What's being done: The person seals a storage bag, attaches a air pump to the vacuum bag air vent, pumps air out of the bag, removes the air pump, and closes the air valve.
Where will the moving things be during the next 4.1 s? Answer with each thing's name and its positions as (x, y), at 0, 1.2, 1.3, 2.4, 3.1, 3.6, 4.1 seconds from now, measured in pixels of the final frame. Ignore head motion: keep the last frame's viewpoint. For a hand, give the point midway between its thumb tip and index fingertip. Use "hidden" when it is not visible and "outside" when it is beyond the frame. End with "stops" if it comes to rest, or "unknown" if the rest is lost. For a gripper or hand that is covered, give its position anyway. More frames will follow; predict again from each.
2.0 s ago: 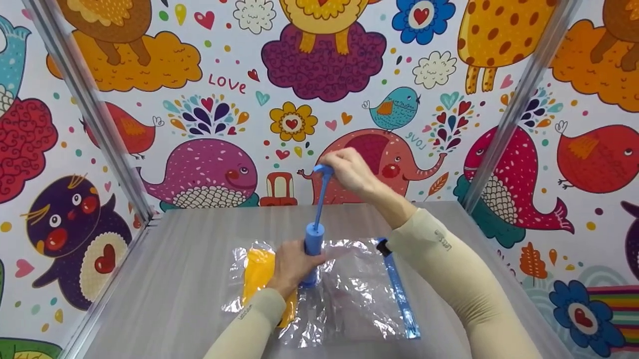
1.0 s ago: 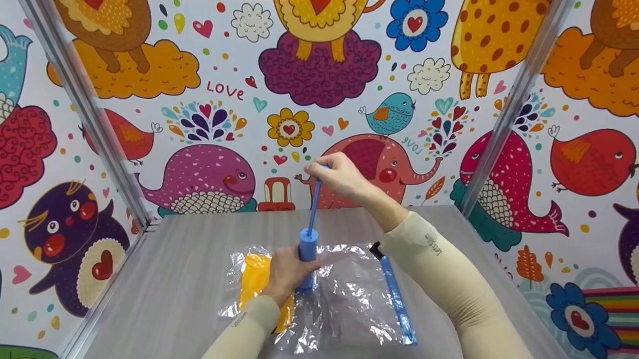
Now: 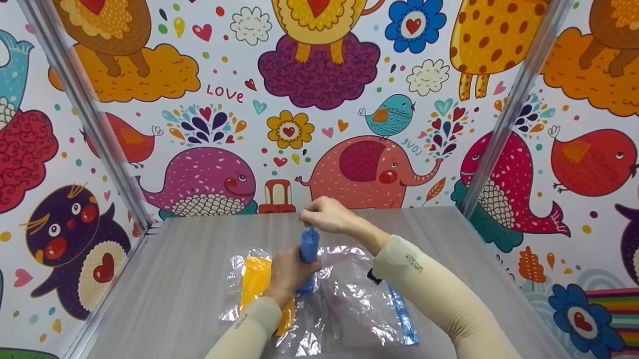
right hand: (305, 227) (310, 206) (311, 197) (311, 187) (306, 212) (305, 242) (304, 243)

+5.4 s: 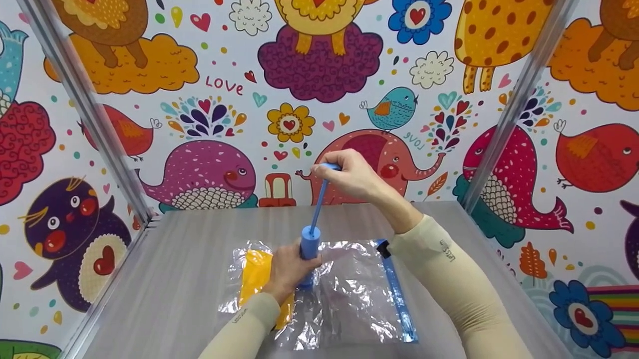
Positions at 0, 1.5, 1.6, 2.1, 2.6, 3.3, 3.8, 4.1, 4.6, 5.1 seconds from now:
right hand: (317, 179) (306, 208) (305, 212) (302, 232) (300, 235) (302, 207) (314, 177) (312, 176) (304, 184) (302, 207)

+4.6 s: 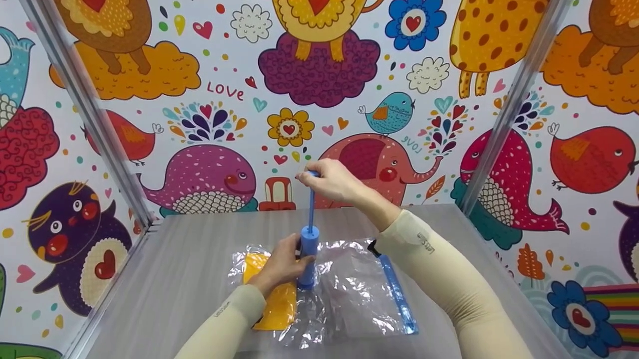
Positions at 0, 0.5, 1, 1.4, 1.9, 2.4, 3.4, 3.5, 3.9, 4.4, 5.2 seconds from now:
right hand: (304, 187) (302, 210) (305, 230) (305, 231) (302, 218) (299, 179) (303, 176) (304, 176) (300, 189) (300, 218) (300, 225)

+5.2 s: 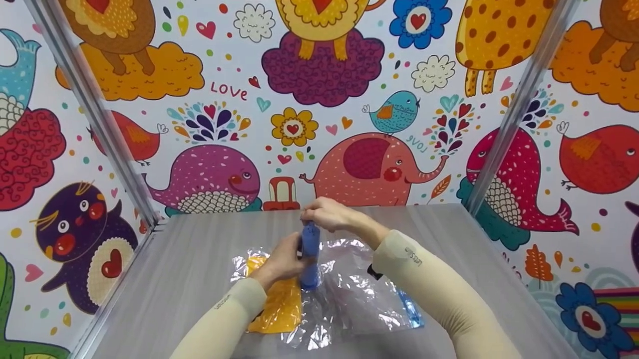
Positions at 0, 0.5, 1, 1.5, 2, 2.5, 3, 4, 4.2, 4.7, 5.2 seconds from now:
right hand: (303, 225) (302, 191) (308, 177) (311, 177) (305, 188) (307, 219) (309, 232) (325, 182) (321, 180) (317, 177) (315, 189)

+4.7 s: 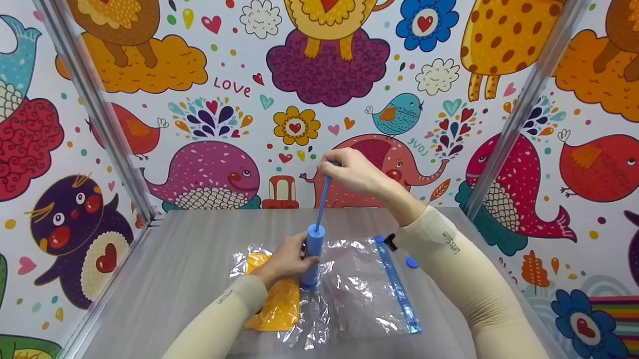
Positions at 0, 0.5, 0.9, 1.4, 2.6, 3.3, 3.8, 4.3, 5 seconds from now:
right hand: (320, 177) (317, 189) (313, 214) (311, 233) (314, 177) (310, 177) (304, 202) (306, 231) (308, 198)

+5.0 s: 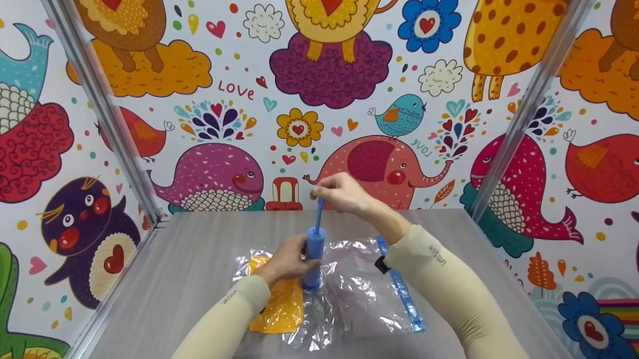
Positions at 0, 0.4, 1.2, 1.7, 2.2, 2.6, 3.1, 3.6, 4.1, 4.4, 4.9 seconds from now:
right hand: (310, 200) (317, 173) (309, 189) (308, 215) (308, 234) (310, 234) (318, 197) (319, 181) (317, 182) (312, 187) (308, 208)

